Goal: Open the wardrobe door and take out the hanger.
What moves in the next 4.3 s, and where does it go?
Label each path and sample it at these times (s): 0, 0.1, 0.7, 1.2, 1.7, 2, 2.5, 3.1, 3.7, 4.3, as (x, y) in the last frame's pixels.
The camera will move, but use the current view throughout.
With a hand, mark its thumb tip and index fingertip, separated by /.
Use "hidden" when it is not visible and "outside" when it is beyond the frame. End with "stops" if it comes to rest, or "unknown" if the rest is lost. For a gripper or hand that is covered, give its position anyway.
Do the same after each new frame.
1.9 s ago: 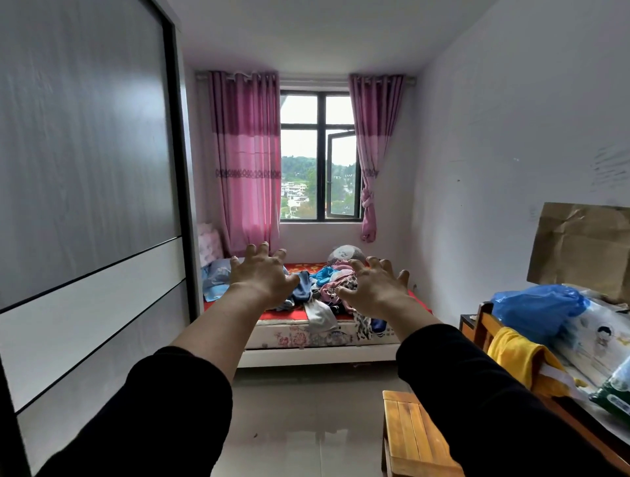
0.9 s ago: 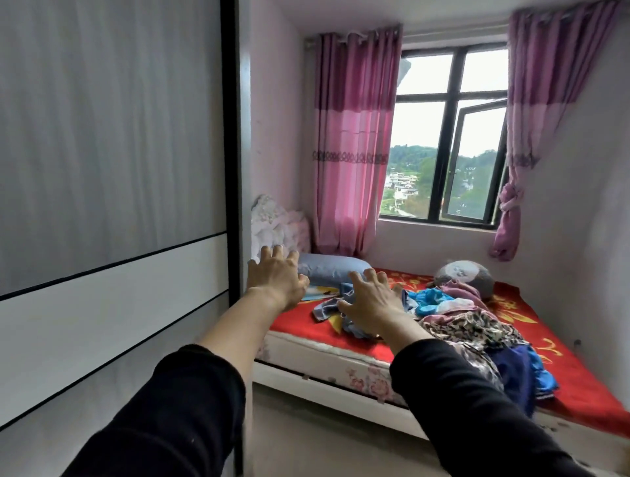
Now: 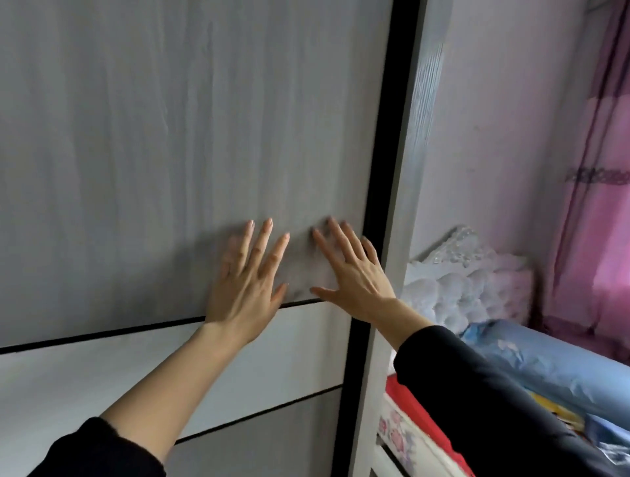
gray sliding wardrobe door: (187, 226) (187, 222) (167, 257) (61, 257) outside outside outside outside hidden hidden
green hanger: hidden hidden hidden (315, 212) (315, 212) (315, 212) (315, 212) (315, 212) (315, 212) (301, 214)
left hand: (281, 283)/(279, 234) (275, 278)/(267, 232) (240, 277)/(226, 232) (118, 289)/(104, 236) outside outside outside outside (187, 197)/(186, 154) (219, 159)/(219, 128)
right hand: (309, 290)/(318, 225) (306, 294)/(311, 226) (288, 292)/(288, 228) (195, 302)/(187, 235) outside outside outside outside (240, 207)/(242, 191) (296, 177)/(294, 179)

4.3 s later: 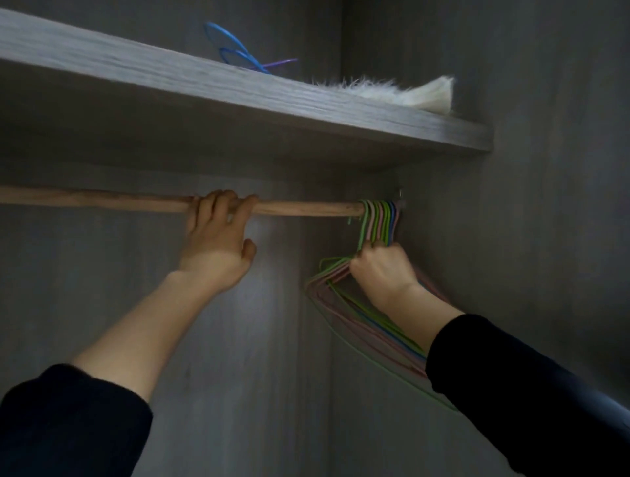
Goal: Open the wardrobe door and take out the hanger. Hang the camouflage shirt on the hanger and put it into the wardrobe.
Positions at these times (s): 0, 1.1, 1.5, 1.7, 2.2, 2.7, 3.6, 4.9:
green hanger: (369, 310) (324, 289) (335, 287) (379, 356) outside hidden hidden hidden
left hand: (249, 245)/(250, 199) (244, 231)/(253, 186) (243, 234)/(251, 187) (257, 261)/(254, 214) outside unknown
right hand: (366, 261)/(361, 262) (328, 251)/(321, 261) (329, 239)/(326, 250) (348, 292)/(354, 305) outside unknown

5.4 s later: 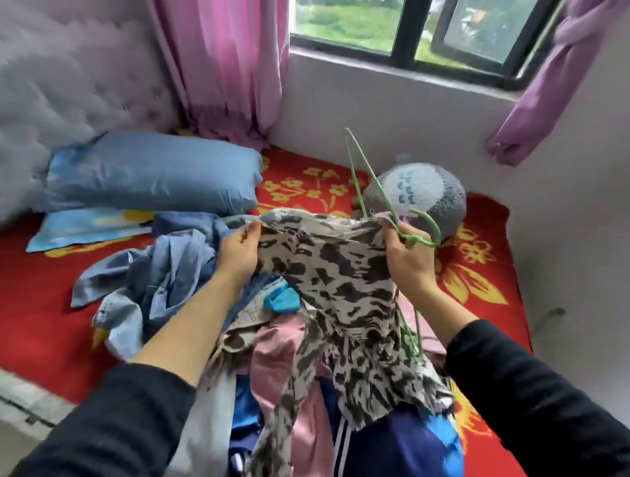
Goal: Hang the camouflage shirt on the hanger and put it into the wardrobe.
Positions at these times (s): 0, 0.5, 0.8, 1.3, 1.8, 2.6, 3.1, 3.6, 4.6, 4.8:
green hanger: (389, 226) (410, 195) (360, 272) (349, 203) (480, 25) (454, 213) (399, 269) (360, 254) (354, 245) (335, 253)
camouflage shirt: (340, 300) (306, 251) (269, 286) (279, 278) (347, 206) (308, 277) (294, 296) (287, 295) (292, 296) (294, 300)
left hand: (256, 219)/(268, 233) (264, 122)/(277, 126) (289, 179)/(304, 183) (275, 184)/(263, 187) (294, 69)/(299, 83) (336, 125)/(313, 145) (310, 155)/(299, 161) (272, 168)/(301, 160) (322, 183)/(343, 176) (321, 186)/(335, 197)
right hand: (386, 222)/(375, 236) (407, 173)/(394, 188) (353, 245)/(357, 237) (334, 175)/(336, 193) outside/(484, 7) (495, 147)/(476, 181) (410, 218)/(408, 248) (366, 200)/(365, 224) (352, 191)/(359, 189) (348, 213)/(348, 196)

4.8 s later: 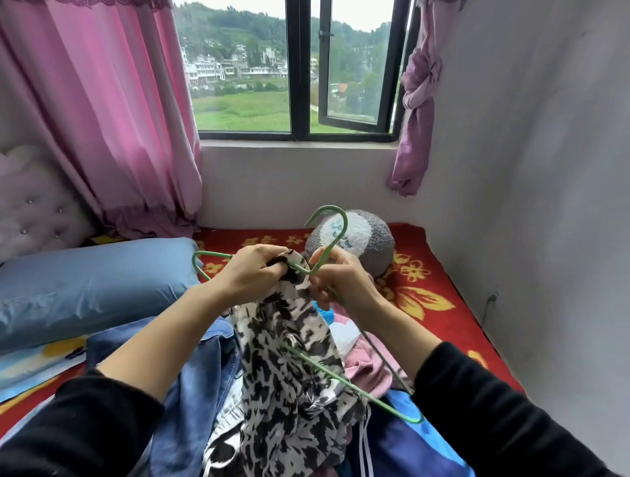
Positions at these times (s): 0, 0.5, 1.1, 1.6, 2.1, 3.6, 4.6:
green hanger: (315, 320) (306, 321) (284, 286) (250, 315) (242, 317) outside hidden
camouflage shirt: (290, 379) (287, 381) (290, 367) (300, 378) (292, 381) (70, 406) hidden
left hand: (285, 265)/(299, 271) (273, 275)/(273, 283) (248, 264)/(238, 281) (278, 291)/(254, 309) (267, 291)/(256, 308) outside unknown
right hand: (316, 282)/(311, 267) (308, 317)/(301, 320) (392, 315)/(401, 322) (403, 312)/(394, 309) (369, 306)/(367, 305) outside unknown

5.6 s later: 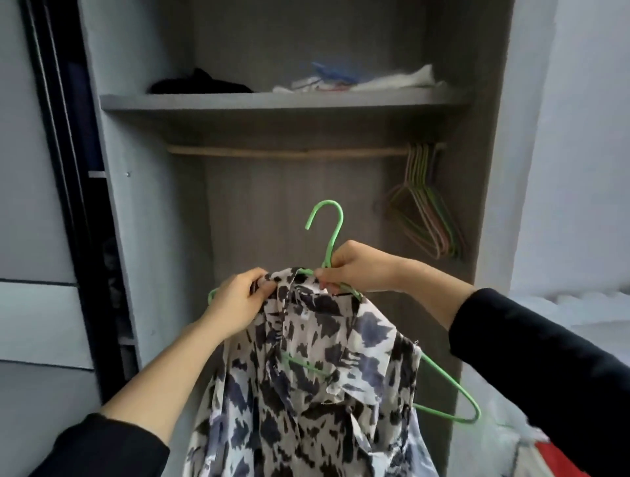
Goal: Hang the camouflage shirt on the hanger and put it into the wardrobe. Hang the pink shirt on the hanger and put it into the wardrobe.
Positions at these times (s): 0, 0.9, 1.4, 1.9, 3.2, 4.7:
green hanger: (330, 315) (227, 206) (188, 199) (174, 209) hidden hidden
camouflage shirt: (310, 384) (225, 235) (192, 225) (181, 234) hidden hidden
pink hanger: (415, 216) hidden hidden hidden (418, 223) outside
left hand: (275, 279)/(273, 285) (188, 171)/(184, 153) (170, 151)/(179, 143) (175, 151)/(180, 140) (325, 155)/(329, 148) (508, 466)/outside
right hand: (311, 269)/(329, 290) (223, 176)/(223, 183) (192, 176)/(188, 180) (192, 180)/(197, 180) (402, 192)/(409, 188) outside

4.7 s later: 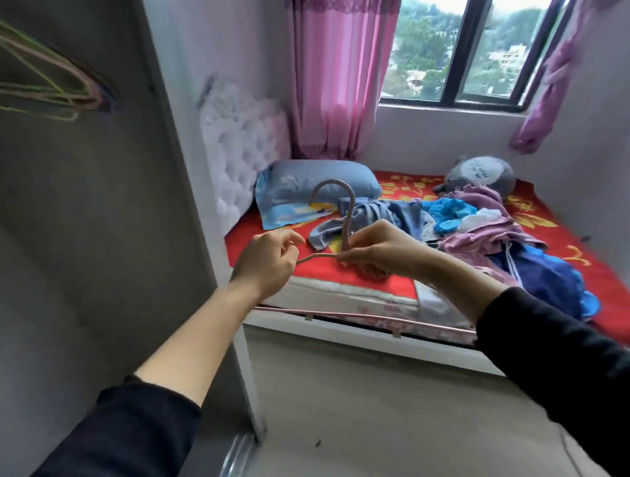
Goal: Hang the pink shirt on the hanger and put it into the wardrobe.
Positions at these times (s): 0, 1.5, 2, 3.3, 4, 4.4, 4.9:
pink hanger: (359, 285) (554, 237) (543, 226) (549, 198) (584, 131) outside (587, 126)
pink shirt: (477, 246) (477, 246) (487, 245) (512, 218) (532, 144) (552, 99) (524, 146)
left hand: (292, 243)/(305, 241) (492, 229)/(490, 229) (486, 219)/(479, 217) (532, 177)/(530, 179) (521, 69)/(526, 72) (542, 20)/(533, 39) (523, 95)/(519, 98)
right hand: (337, 258)/(356, 268) (545, 225)/(560, 227) (533, 220)/(541, 218) (537, 202)/(543, 199) (582, 127)/(577, 131) outside (580, 110)/(579, 120)

